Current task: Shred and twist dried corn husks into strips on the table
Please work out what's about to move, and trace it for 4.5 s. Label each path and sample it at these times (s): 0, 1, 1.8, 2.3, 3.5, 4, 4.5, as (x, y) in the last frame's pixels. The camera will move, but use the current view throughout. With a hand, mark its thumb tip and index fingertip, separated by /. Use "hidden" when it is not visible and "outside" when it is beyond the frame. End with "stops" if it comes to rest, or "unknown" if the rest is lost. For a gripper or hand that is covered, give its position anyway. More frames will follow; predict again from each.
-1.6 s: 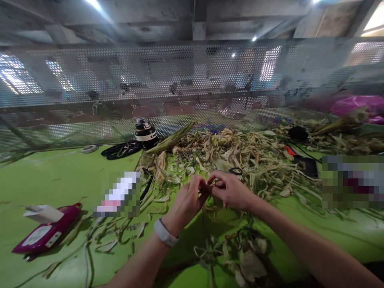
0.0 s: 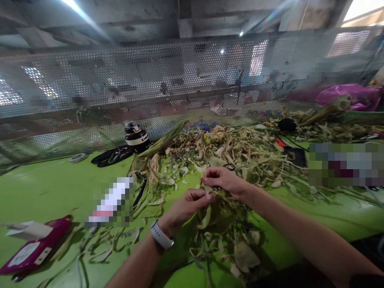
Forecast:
twisted corn husk strand: (208, 197) (200, 178) (195, 177) (190, 183) (206, 181) stops
left hand: (215, 196)/(205, 210) (200, 180)/(198, 182) (195, 175)/(198, 170) (192, 173)/(190, 172) (207, 187)/(207, 187) (211, 189)/(213, 197) (207, 185)/(209, 193)
right hand: (201, 182)/(207, 183) (209, 168)/(211, 169) (201, 186)/(202, 187) (195, 196)/(203, 202) (206, 170)/(213, 179) (201, 174)/(205, 189) (202, 174)/(209, 189)

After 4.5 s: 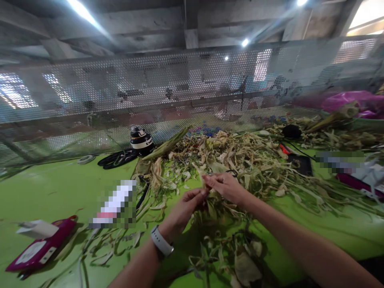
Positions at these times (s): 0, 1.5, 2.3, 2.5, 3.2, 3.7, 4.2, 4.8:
twisted corn husk strand: (206, 189) (195, 183) (206, 192) (208, 196) (206, 190) (203, 187) (204, 183) (196, 189)
left hand: (207, 192)/(210, 200) (191, 178)/(192, 179) (210, 196)/(210, 200) (213, 197)/(210, 206) (205, 189)/(208, 190) (201, 184)/(201, 192) (199, 187)/(198, 185) (199, 186)/(200, 181)
right hand: (203, 180)/(209, 195) (200, 190)/(208, 199) (207, 174)/(214, 184) (205, 179)/(208, 164) (206, 178)/(211, 184) (206, 181)/(213, 184) (213, 172)/(215, 173) (197, 196)/(203, 205)

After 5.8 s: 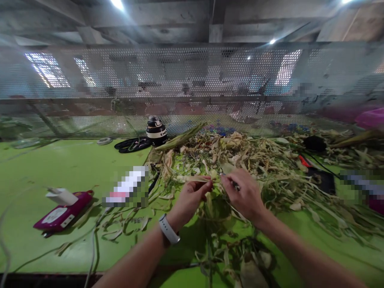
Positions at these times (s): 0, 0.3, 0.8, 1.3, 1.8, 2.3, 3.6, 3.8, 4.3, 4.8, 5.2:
twisted corn husk strand: (212, 182) (217, 182) (218, 187) (206, 178) (204, 181) (206, 186) (207, 186) (212, 186) (212, 184) (209, 185) (208, 188)
left hand: (214, 184)/(213, 181) (218, 186)/(217, 193) (217, 192)/(217, 196) (204, 176)/(205, 177) (208, 181)/(207, 179) (209, 183)/(209, 177) (209, 184)/(207, 180) (213, 195)/(217, 193) (215, 187)/(214, 185) (209, 182)/(201, 179) (209, 183)/(202, 174)
right hand: (222, 180)/(223, 187) (219, 176)/(219, 181) (218, 178)/(218, 180) (221, 179)/(219, 179) (208, 201)/(201, 199) (210, 203)/(204, 202) (214, 188)/(214, 189) (215, 185)/(215, 187) (214, 183)/(218, 187) (216, 186)/(219, 176) (213, 195)/(213, 198)

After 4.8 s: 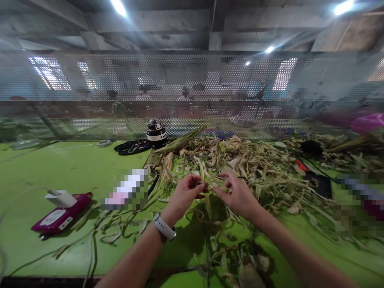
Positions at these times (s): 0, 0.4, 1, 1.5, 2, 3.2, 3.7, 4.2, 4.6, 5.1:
left hand: (208, 184)/(201, 182) (208, 185)/(202, 177) (210, 187)/(208, 183) (212, 190)/(214, 188) (212, 187)/(213, 191) (208, 184)/(203, 184) (212, 187)/(205, 185) (211, 189)/(207, 185) (212, 189)/(208, 185) (212, 192)/(211, 186)
right hand: (215, 188)/(218, 178) (212, 197)/(212, 200) (209, 204)/(205, 203) (215, 190)/(216, 192) (216, 185)/(217, 189) (218, 182)/(215, 182) (218, 185)/(217, 190) (213, 191)/(216, 195) (218, 190)/(219, 194) (215, 191)/(218, 192)

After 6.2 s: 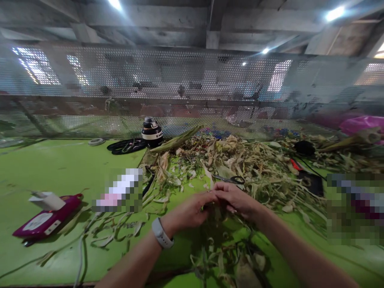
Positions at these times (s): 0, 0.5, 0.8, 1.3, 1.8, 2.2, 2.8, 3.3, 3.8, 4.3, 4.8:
twisted corn husk strand: (214, 194) (217, 202) (221, 207) (219, 205) (217, 201) (209, 187) (212, 188) (210, 186) (212, 192) (215, 208) (213, 194)
left hand: (209, 212)/(223, 212) (221, 209)/(221, 210) (223, 218)/(226, 223) (220, 209)/(227, 206) (218, 208)/(221, 210) (210, 187)/(207, 195) (212, 188)/(212, 198) (210, 184)/(206, 203) (214, 187)/(206, 201) (228, 214)/(215, 228) (214, 190)/(206, 205)
right hand: (209, 192)/(214, 197) (214, 182)/(218, 189) (218, 174)/(221, 182) (212, 184)/(218, 195) (213, 180)/(219, 192) (214, 186)/(220, 199) (216, 181)/(223, 192) (225, 170)/(228, 182) (219, 181)/(221, 187) (204, 195)/(206, 198) (215, 187)/(222, 199)

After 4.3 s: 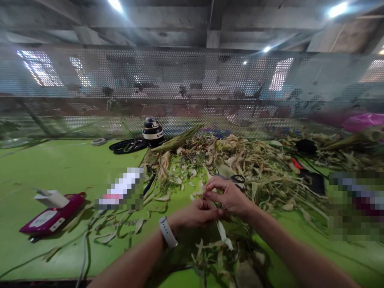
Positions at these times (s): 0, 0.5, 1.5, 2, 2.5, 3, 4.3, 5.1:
twisted corn husk strand: (215, 206) (213, 192) (202, 180) (202, 184) (201, 187) (207, 184) (206, 187) (213, 197)
left hand: (227, 212)/(215, 226) (213, 189)/(206, 203) (204, 180)/(209, 179) (204, 179)/(208, 175) (198, 175)/(197, 174) (208, 182)/(206, 186) (206, 181)/(205, 189) unknown
right hand: (203, 194)/(206, 196) (215, 185)/(222, 197) (213, 186)/(210, 188) (204, 195)/(209, 200) (203, 196)/(209, 203) (211, 181)/(217, 194) (209, 194)/(217, 207) (210, 188)/(209, 190)

